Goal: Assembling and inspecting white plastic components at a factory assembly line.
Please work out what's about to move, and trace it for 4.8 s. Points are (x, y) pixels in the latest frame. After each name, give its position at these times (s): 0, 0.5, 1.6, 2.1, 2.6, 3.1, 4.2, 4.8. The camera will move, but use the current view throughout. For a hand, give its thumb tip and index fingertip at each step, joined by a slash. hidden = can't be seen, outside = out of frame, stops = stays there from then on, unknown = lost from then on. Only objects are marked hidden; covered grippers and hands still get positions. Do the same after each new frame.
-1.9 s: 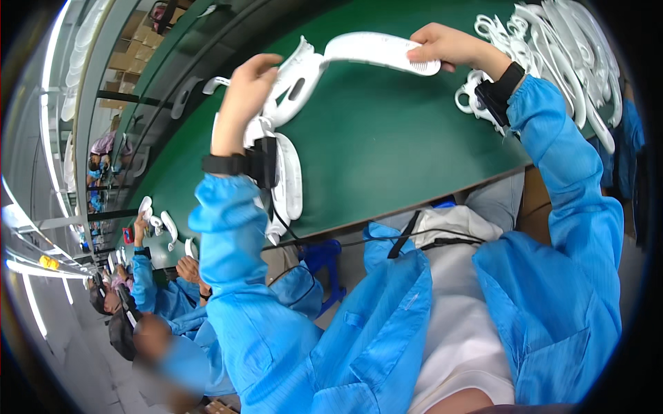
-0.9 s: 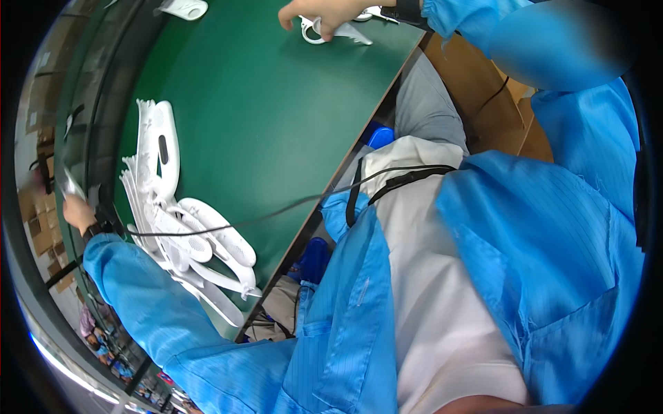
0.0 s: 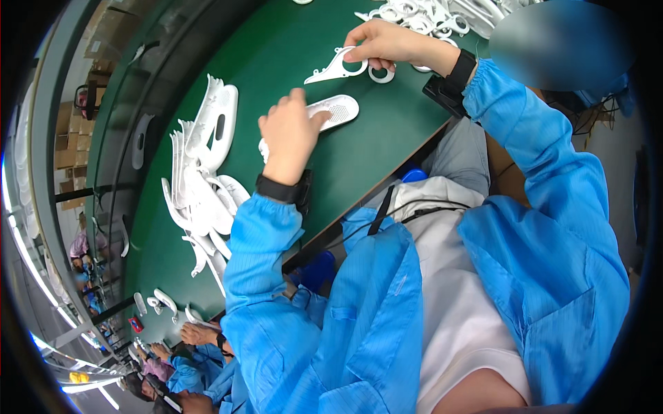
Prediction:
curved white plastic shell: (319, 117) (315, 116) (320, 124) (279, 39) (289, 13) outside stops
white plastic ring bracket: (340, 65) (334, 109) (331, 118) hidden hidden hidden hidden hidden
white plastic ring bracket: hidden hidden hidden hidden hidden (374, 33) (446, 38) (449, 16)
left hand: (319, 112)/(305, 95) (325, 124)/(318, 120) (327, 125)/(313, 112) (258, 141)/(235, 125) (192, 148)/(193, 140) (159, 93)/(154, 96) (168, 93)/(163, 91) (259, 55)/(252, 43)
right hand: (344, 57)/(351, 60) (338, 108)/(349, 104) (336, 118)/(347, 107) (300, 27)/(308, 33) (397, 37)/(377, 17) (367, 18)/(376, 17) (450, 44)/(444, 40) (445, 16)/(443, 27)

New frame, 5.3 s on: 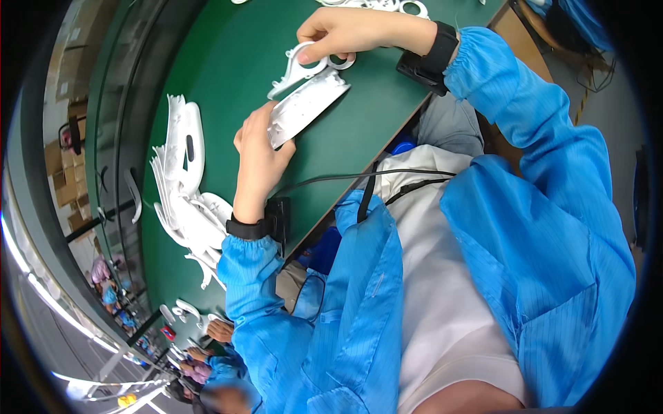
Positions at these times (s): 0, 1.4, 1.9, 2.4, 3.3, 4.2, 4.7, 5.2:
curved white plastic shell: (306, 107) (298, 102) (303, 106) (307, 108) (215, 8) (215, 8) (215, 8) hidden
curved white plastic shell: (135, 195) (135, 195) (135, 195) (135, 195) (148, 111) (211, 79) (292, 118) (294, 112)
white plastic ring bracket: (297, 67) (314, 95) (316, 102) hidden hidden hidden hidden hidden
white plastic ring bracket: hidden hidden hidden hidden hidden hidden outside (312, 93)
left hand: (288, 141)/(276, 103) (309, 109)/(298, 106) (316, 116)/(307, 111) (302, 111)/(293, 84) (158, 127)/(145, 136) (193, 106)/(195, 97) (271, 133)/(267, 125) (304, 112)/(293, 108)
right hand: (300, 63)/(329, 56) (329, 97)/(346, 85) (336, 102)/(318, 77) (314, 100)/(324, 84) (361, 68)/(335, 44) outside outside (327, 95)/(333, 86)

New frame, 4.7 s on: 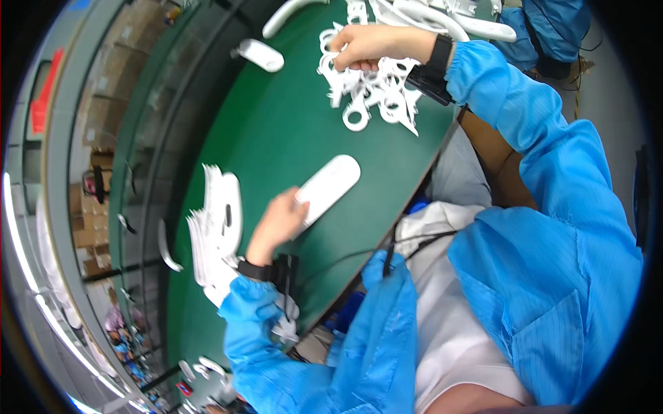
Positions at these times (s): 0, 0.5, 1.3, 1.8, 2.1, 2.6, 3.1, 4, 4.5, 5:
curved white plastic shell: (324, 190) (330, 186) (329, 186) (328, 190) (328, 189) (325, 186) (303, 198) (254, 73) stops
curved white plastic shell: (166, 246) (166, 246) (166, 246) (166, 246) (166, 246) (166, 246) (166, 246) (189, 134) (325, 183) (324, 184)
white plastic ring bracket: (333, 68) (339, 168) (342, 173) (340, 172) (342, 174) (341, 177) hidden hidden hidden hidden
white plastic ring bracket: hidden hidden hidden hidden hidden hidden hidden hidden (329, 104) (337, 134)
left hand: (304, 203)/(299, 196) (333, 184)/(323, 182) (342, 187)/(320, 172) (341, 185)/(331, 190) (345, 188)/(334, 193) (338, 186)/(323, 176) (314, 177)/(302, 163) (188, 157)/(176, 151) (318, 211)/(299, 189) (313, 184)/(306, 170)
right hand: (338, 69)/(348, 66) (352, 169)/(356, 160) (361, 175)/(339, 161) (348, 168)/(337, 162) (356, 174)/(347, 161) (360, 180)/(335, 166) (339, 169)/(340, 155) (361, 119)/(346, 114) (340, 102)/(342, 101) (348, 141)/(355, 136)

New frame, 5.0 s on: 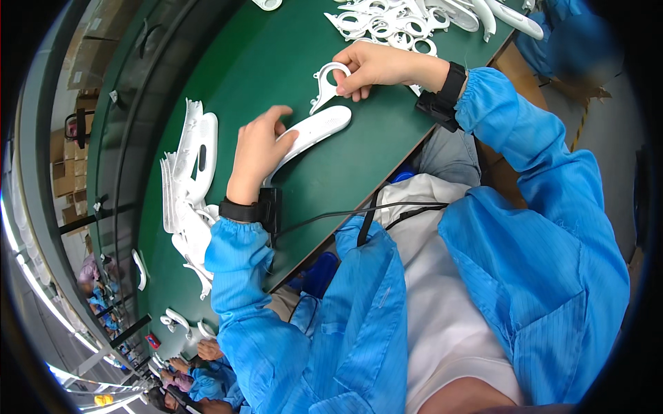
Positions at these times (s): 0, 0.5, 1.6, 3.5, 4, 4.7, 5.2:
curved white plastic shell: (306, 135) (314, 138) (225, 54) outside stops
white plastic ring bracket: (327, 84) (329, 118) hidden hidden hidden hidden hidden
white plastic ring bracket: hidden hidden hidden hidden hidden (422, 53) (320, 97)
left hand: (295, 134)/(288, 119) (326, 142)/(316, 139) (274, 123)/(244, 101) (138, 355)/(130, 331) unknown
right hand: (339, 93)/(347, 89) (343, 126)/(344, 113) (241, 49)/(252, 47) (445, 224)/(431, 181) (435, 118)/(430, 95) (414, 52)/(415, 34) (346, 85)/(328, 76)

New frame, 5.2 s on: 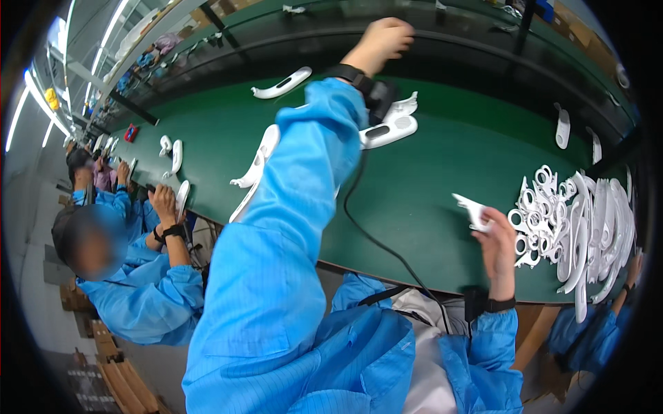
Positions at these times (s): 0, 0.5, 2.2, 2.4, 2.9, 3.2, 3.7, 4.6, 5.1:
curved white plastic shell: (282, 85) (296, 80) (468, 217) (465, 215) (466, 216) (465, 216) (471, 218) (497, 100) (576, 157)
white shell with oval slot: hidden hidden (365, 95) (365, 95) (365, 95) (365, 95) (365, 95) (365, 95) (409, 89)
white plastic ring bracket: (473, 212) (462, 202) (485, 216) (475, 213) (468, 216) (469, 219) (462, 218) hidden hidden
left hand: (412, 32)/(411, 33) (310, 85)/(294, 75) (458, 211)/(466, 189) (458, 214)/(462, 200) (455, 223)/(449, 217) (458, 223)/(452, 219) (455, 221)/(449, 205) (436, 162)/(431, 150) (451, 232)/(458, 197)
right hand: (492, 227)/(491, 210) (458, 227)/(457, 220) (489, 217)/(491, 219) (477, 219)/(479, 221) (470, 223)/(477, 219) (470, 227)/(476, 220) (466, 229)/(469, 208) (504, 119)/(507, 134) (439, 86)/(452, 91)

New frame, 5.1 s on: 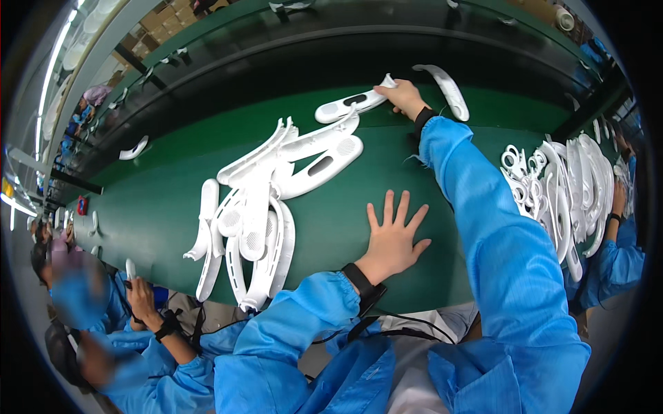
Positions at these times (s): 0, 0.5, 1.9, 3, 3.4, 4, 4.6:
white shell with oval slot: (353, 103) (349, 171) (341, 207) stops
left hand: (428, 244)/(428, 207) (430, 241)/(426, 204) (442, 155)/(443, 162) (521, 211)/(523, 193) (127, 356)/(117, 299) (189, 310)/(196, 267) (193, 288)/(211, 258)
right hand: (384, 87)/(399, 88) (389, 124)/(390, 129) (528, 381)/(520, 369) (431, 338)/(429, 315) unknown

